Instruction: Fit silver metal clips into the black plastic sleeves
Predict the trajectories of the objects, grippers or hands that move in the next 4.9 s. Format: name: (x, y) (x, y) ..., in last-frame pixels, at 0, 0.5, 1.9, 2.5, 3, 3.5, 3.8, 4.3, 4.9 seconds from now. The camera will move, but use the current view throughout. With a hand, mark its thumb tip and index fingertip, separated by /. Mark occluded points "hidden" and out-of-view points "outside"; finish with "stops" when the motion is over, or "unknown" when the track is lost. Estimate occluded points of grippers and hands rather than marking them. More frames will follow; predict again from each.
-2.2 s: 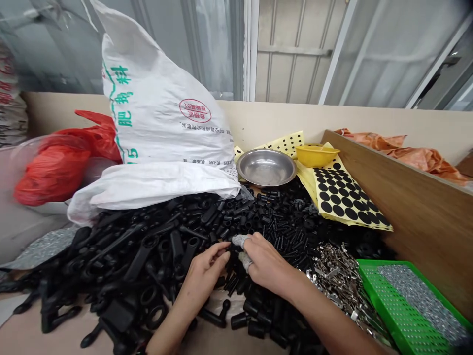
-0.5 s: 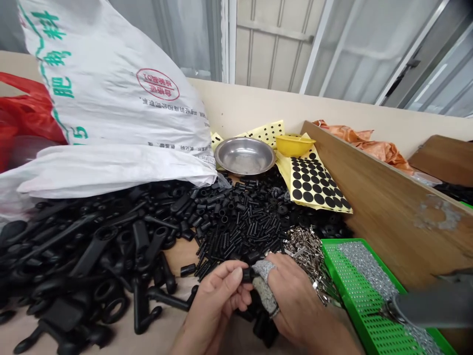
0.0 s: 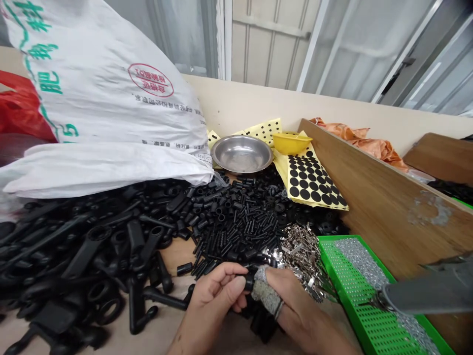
black plastic sleeve: hidden hidden (161, 257) (173, 254) (170, 259) (170, 275) (173, 269) (196, 267) (192, 260)
left hand: (248, 276)/(248, 276) (248, 283)/(247, 277) (165, 261)/(162, 255) (170, 260)/(176, 253) (167, 265)/(172, 256) (170, 279)/(177, 276) (164, 278)/(169, 275) (196, 272)/(202, 264) (193, 260)/(198, 261)
right hand: (266, 291)/(259, 308) (267, 295)/(253, 292) (191, 279)/(188, 274) (192, 283)/(189, 278) (198, 276)/(193, 269) (205, 258)/(201, 257) (195, 278)/(192, 276) (222, 250)/(215, 255) (222, 260)/(217, 267)

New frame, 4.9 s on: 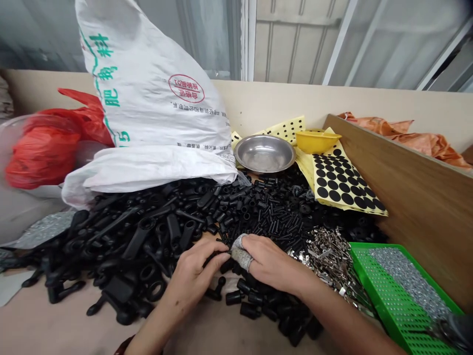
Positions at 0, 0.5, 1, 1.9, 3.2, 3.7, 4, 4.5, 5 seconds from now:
black plastic sleeve: (224, 253) (225, 254) (225, 254) (257, 269) (263, 284) (256, 284) hidden hidden hidden
left hand: (225, 253)/(229, 254) (216, 255)/(216, 259) (218, 255)/(224, 252) (258, 273)/(260, 265) (262, 290)/(269, 281) (248, 288)/(256, 287) (236, 277)/(239, 280) (211, 222)/(216, 224) (226, 227)/(231, 228)
right hand: (251, 257)/(247, 263) (265, 260)/(254, 262) (272, 268)/(260, 271) (287, 288)/(270, 287) (282, 299)/(269, 299) (273, 297)/(259, 287) (270, 237)/(266, 240) (271, 231)/(263, 230) (278, 234)/(269, 232)

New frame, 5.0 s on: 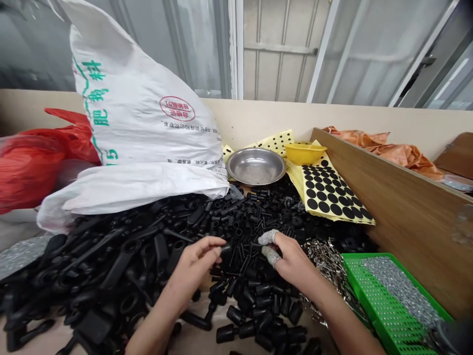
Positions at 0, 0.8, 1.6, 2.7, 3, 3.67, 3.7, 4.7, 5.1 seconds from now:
black plastic sleeve: (225, 250) (260, 275) (266, 296) outside outside outside outside outside (255, 332)
left hand: (216, 246)/(222, 245) (258, 277)/(260, 270) (257, 306)/(271, 294) outside outside outside outside outside (249, 336)/(257, 332)
right hand: (270, 249)/(261, 248) (283, 283)/(274, 291) (282, 296)/(288, 317) (313, 354)/outside outside outside outside outside (270, 352)/outside

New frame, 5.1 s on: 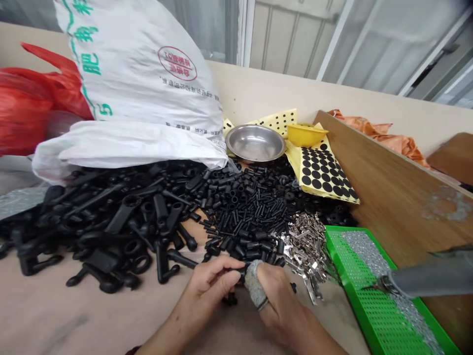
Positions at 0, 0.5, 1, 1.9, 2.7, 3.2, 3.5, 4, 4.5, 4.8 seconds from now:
black plastic sleeve: (243, 272) (243, 261) (246, 260) (250, 261) (252, 260) (254, 262) (252, 263) (242, 256) hidden hidden
left hand: (238, 273)/(245, 272) (242, 255)/(244, 257) (243, 264)/(249, 261) (243, 266)/(253, 261) (250, 261)/(250, 259) (252, 257)/(253, 261) (249, 261)/(251, 261) (237, 261)/(243, 256) (235, 259)/(243, 257) (196, 221)/(204, 222)
right hand: (255, 286)/(254, 298) (257, 267)/(253, 279) (259, 266)/(266, 281) (262, 262)/(268, 275) (263, 270)/(260, 280) (267, 280)/(262, 282) (261, 278)/(256, 281) (257, 266)/(253, 272) (257, 222)/(252, 223) (248, 220)/(245, 214)

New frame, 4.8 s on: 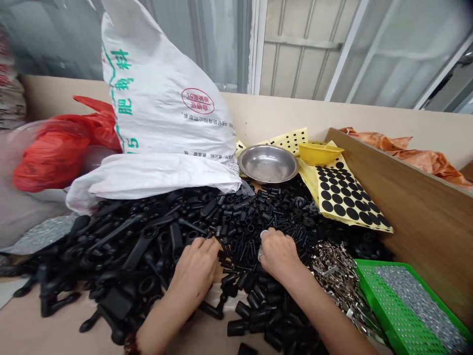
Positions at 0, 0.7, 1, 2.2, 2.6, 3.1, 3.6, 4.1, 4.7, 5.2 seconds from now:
black plastic sleeve: hidden (255, 261) (264, 270) (278, 282) (281, 289) (281, 293) (281, 293) (280, 294) hidden hidden
left hand: (213, 254)/(221, 254) (251, 266)/(254, 256) (264, 276)/(267, 271) (278, 287)/(282, 280) (277, 292)/(287, 288) (276, 295)/(287, 288) (280, 291)/(285, 291) (277, 301)/(289, 293) (258, 282)/(264, 278) (250, 238)/(252, 234)
right hand: (267, 251)/(263, 244) (285, 279)/(272, 274) (293, 286)/(276, 288) (303, 300)/(294, 304) (300, 306)/(301, 316) (295, 299)/(303, 319) (294, 312)/(297, 325) (299, 301)/(291, 310) (304, 263)/(295, 260) (307, 264)/(297, 261)

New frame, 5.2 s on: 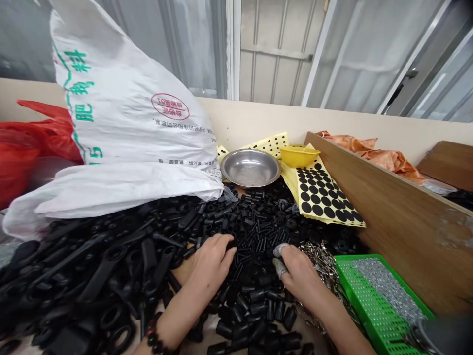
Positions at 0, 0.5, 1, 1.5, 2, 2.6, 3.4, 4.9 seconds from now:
black plastic sleeve: (231, 245) (255, 258) (267, 281) (263, 294) (264, 298) (265, 303) (260, 320) (270, 321)
left hand: (231, 248)/(234, 243) (248, 259)/(256, 256) (263, 288)/(263, 262) (262, 301)/(270, 270) (266, 304)/(276, 293) (264, 309)/(273, 298) (260, 327)/(270, 319) (268, 329)/(278, 324)
right hand: (290, 268)/(280, 267) (284, 278)/(276, 273) (292, 290)/(278, 289) (295, 304)/(278, 301) (282, 296)/(276, 297) (282, 313)/(285, 332) (273, 313)/(275, 341) (287, 326)/(287, 343)

